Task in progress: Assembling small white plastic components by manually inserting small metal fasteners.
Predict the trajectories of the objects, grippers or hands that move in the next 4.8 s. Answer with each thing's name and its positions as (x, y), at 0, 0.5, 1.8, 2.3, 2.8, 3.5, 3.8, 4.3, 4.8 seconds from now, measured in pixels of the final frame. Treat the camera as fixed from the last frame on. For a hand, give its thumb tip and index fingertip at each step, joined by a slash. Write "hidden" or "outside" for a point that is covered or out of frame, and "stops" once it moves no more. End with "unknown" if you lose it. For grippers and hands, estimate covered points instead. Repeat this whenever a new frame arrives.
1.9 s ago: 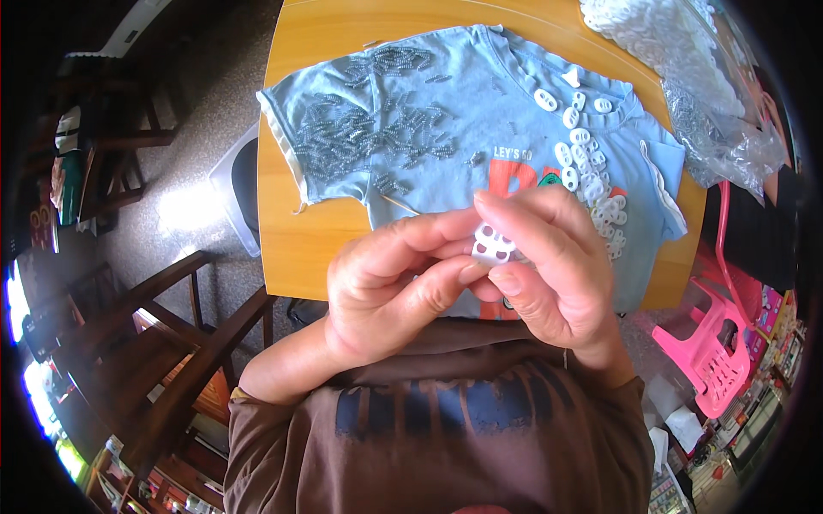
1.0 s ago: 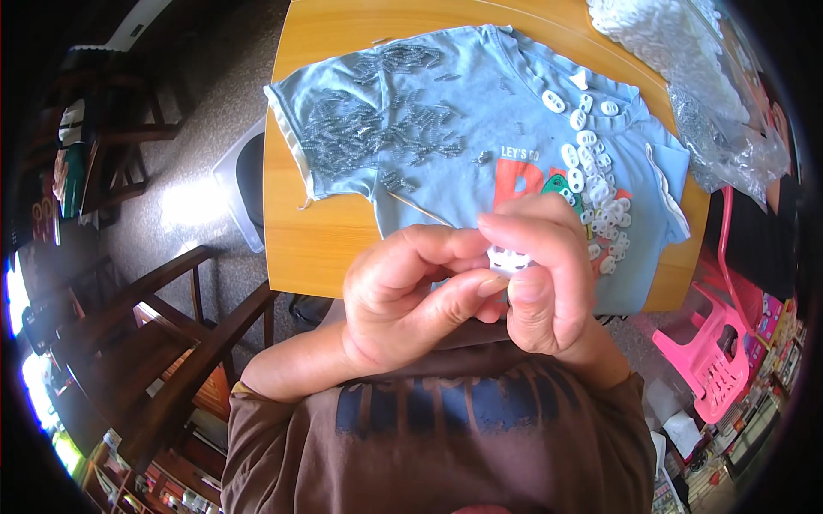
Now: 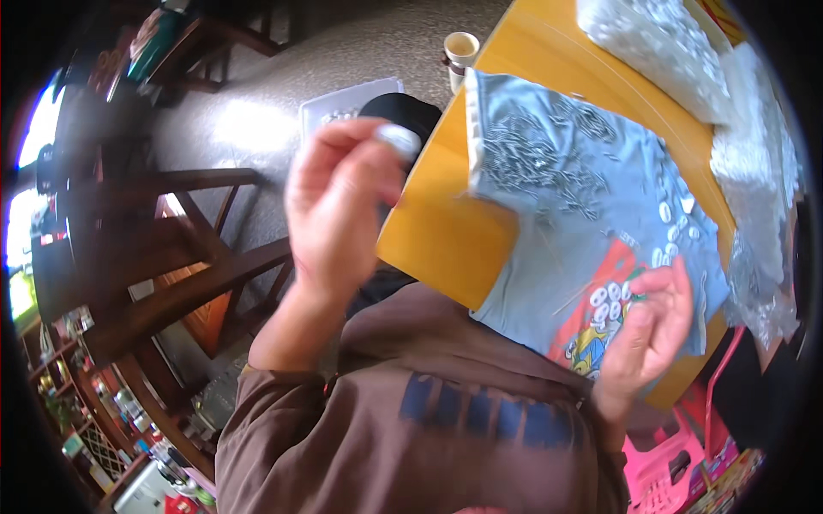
small metal spring: hidden hidden hidden (678, 283) (696, 292) (715, 307) (691, 302) (671, 297) (666, 293)
left hand: (381, 153)/(382, 130) (304, 129)/(301, 109) (613, 212)/(630, 208) (655, 270)/(685, 269) (648, 256)/(680, 264) (616, 286)/(636, 281) (652, 284)/(657, 274) (652, 291)/(662, 276) (643, 293)/(655, 277)
right hand: (638, 307)/(675, 258) (667, 284)/(685, 248) (677, 294)/(686, 277) (690, 292)/(672, 272) (709, 297)/(693, 286) (724, 314)/(714, 303) (698, 305)/(694, 296) (680, 305)/(678, 294) (672, 303)/(673, 289)

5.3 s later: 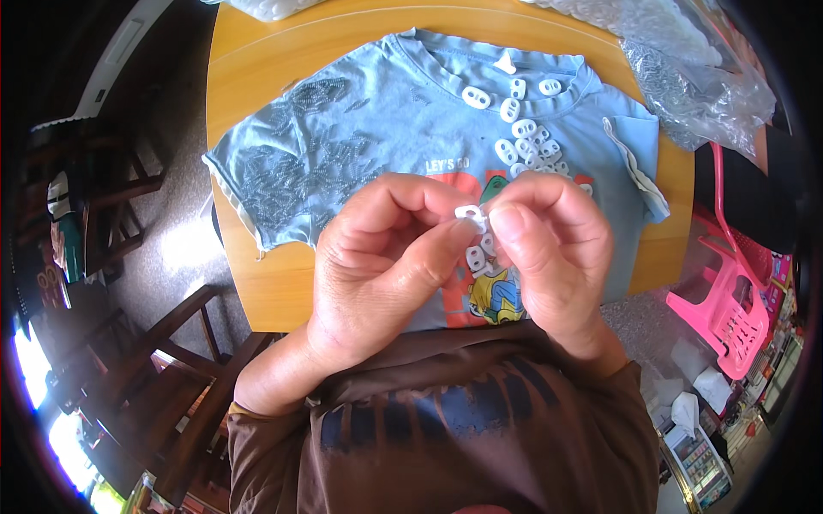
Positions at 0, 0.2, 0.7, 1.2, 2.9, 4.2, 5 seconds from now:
small metal spring: hidden hidden hidden hidden (466, 235) (422, 230) (447, 236)
white plastic cord lock plunger: (471, 216) (470, 215) (472, 214) (472, 215) (450, 233) (402, 228) (423, 231)
left hand: (462, 229)/(459, 207) (458, 229)/(456, 209) (455, 237)/(454, 216) (457, 247)/(458, 188) (443, 260)/(448, 225) (400, 250)/(396, 217) (422, 249)/(424, 201)
right hand: (504, 222)/(495, 205) (498, 220)/(492, 209) (494, 217)/(491, 211) (497, 222)/(502, 208) (476, 238)/(468, 232) (541, 138)/(548, 119) (522, 191)/(499, 161)

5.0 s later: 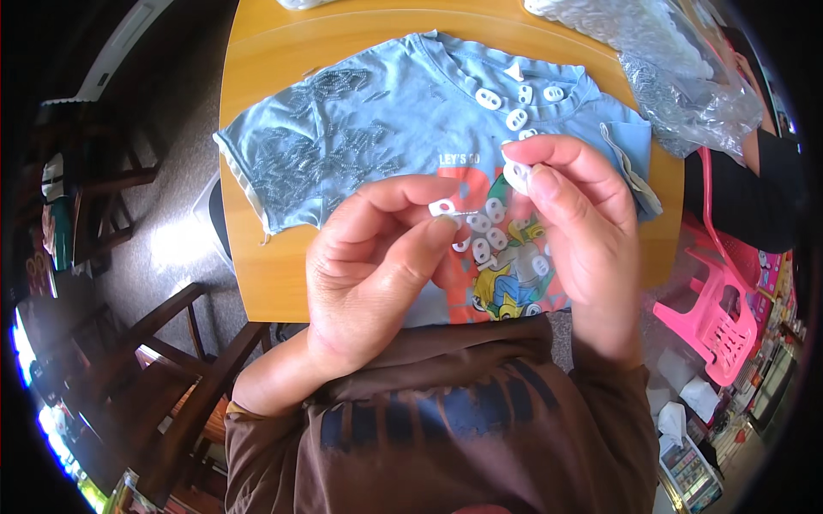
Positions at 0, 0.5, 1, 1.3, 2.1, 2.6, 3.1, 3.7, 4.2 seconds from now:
white plastic cord lock plunger: (442, 208) (457, 210) (457, 210) (464, 213) (476, 228) (480, 239) (482, 243) (478, 246) hidden
white oval cord lock housing: (517, 176) (494, 194) (492, 195) (483, 199) (484, 211) (484, 220) (483, 224) (481, 237) (490, 234)
left hand: (441, 225)/(443, 181) (457, 228)/(461, 201) (461, 230)/(461, 201) (465, 239)/(461, 175) (460, 252)/(463, 184) (465, 267)/(466, 205) (464, 272)/(460, 219) (469, 275)/(466, 243) (472, 259)/(468, 244)
right hand: (535, 174)/(513, 148) (519, 207)/(493, 173) (499, 209)/(492, 175) (495, 208)/(488, 176) (482, 241)/(476, 185) (482, 253)/(469, 180) (486, 250)/(464, 178) (486, 246)/(463, 206) (504, 229)/(474, 208)

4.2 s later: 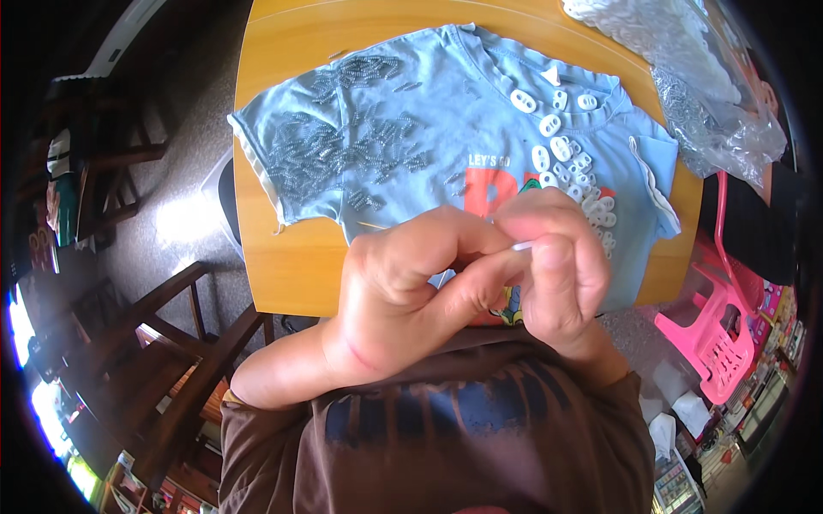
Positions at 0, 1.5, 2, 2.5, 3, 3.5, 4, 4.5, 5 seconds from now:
white oval cord lock housing: (522, 245) (502, 261) (468, 385) (456, 444) (449, 439) (463, 450) (459, 453) (458, 461) (461, 433)
left hand: (500, 269)/(498, 254) (482, 292)/(496, 229) (456, 393)/(469, 334) (441, 441)/(438, 437) (431, 425)/(426, 431) (444, 451)/(441, 440) (461, 456)/(447, 431) (450, 460)/(451, 442) (455, 432)/(444, 430)
right hand: (538, 243)/(508, 217) (515, 274)/(521, 243) (486, 389)/(483, 384) (470, 452)/(468, 459) (458, 453)/(455, 456) (474, 465)/(457, 448) (473, 468)/(449, 451) (466, 474)/(453, 462) (465, 446)/(459, 432)

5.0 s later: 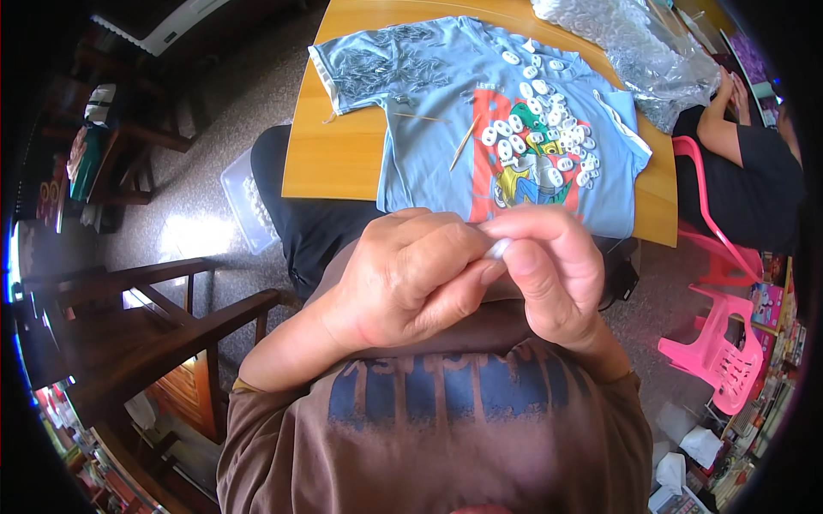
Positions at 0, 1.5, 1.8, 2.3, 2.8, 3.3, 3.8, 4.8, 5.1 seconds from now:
small metal spring: hidden (477, 244) (479, 234) (493, 243) (494, 251) (493, 244) (492, 236) (492, 242) hidden
white plastic cord lock plunger: hidden (458, 231) (458, 227) (475, 256) (480, 261) (489, 263) (479, 235) (479, 240) (480, 242)
white oval cord lock housing: (498, 248) (496, 248) (509, 248) (522, 246) hidden hidden hidden hidden hidden
left hand: (489, 269)/(476, 263) (449, 239)/(462, 267) (446, 240)/(458, 255) (443, 241)/(470, 209) (435, 236)/(467, 207) (449, 261)/(502, 210) (478, 245)/(484, 227) (465, 252)/(481, 216) (466, 253)/(479, 225)
right hand: (507, 251)/(496, 232) (520, 234)/(488, 225) (525, 251)/(501, 220) (533, 219)/(509, 226) (518, 231)/(496, 244) (511, 239)/(499, 244) (517, 230)/(498, 234) (511, 241)/(500, 240) (501, 245)/(501, 241)

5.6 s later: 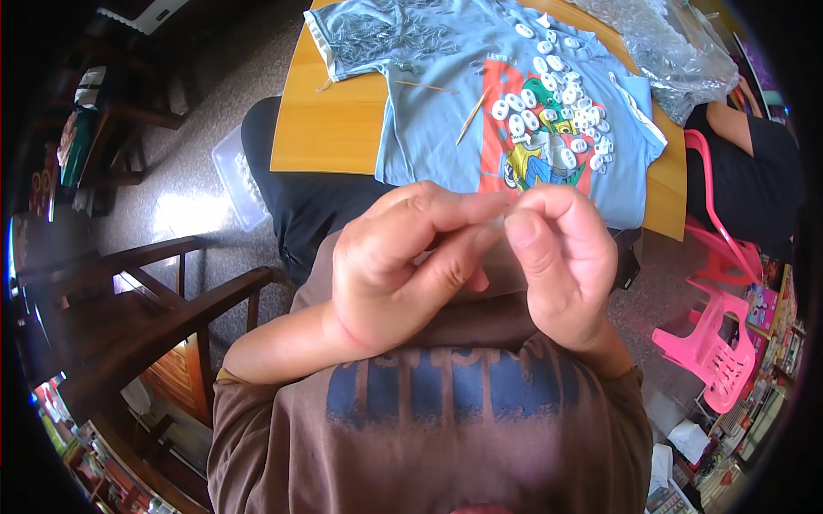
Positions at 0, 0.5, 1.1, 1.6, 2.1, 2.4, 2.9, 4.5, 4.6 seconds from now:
white plastic cord lock plunger: (489, 222) (487, 216) (355, 149) (376, 186) hidden hidden hidden hidden hidden
left hand: (474, 238)/(492, 203) (476, 226)/(480, 199) (345, 160)/(346, 139) (370, 189)/(370, 182) (364, 195)/(367, 194) (398, 186)/(414, 175) unknown
right hand: (511, 223)/(510, 220) (513, 226)/(507, 218) (557, 161)/(550, 159) (494, 211)/(502, 208) (487, 204)/(488, 200) (486, 202)/(488, 201) (477, 202)/(485, 205) (483, 296)/(472, 291) (482, 295)/(471, 290)

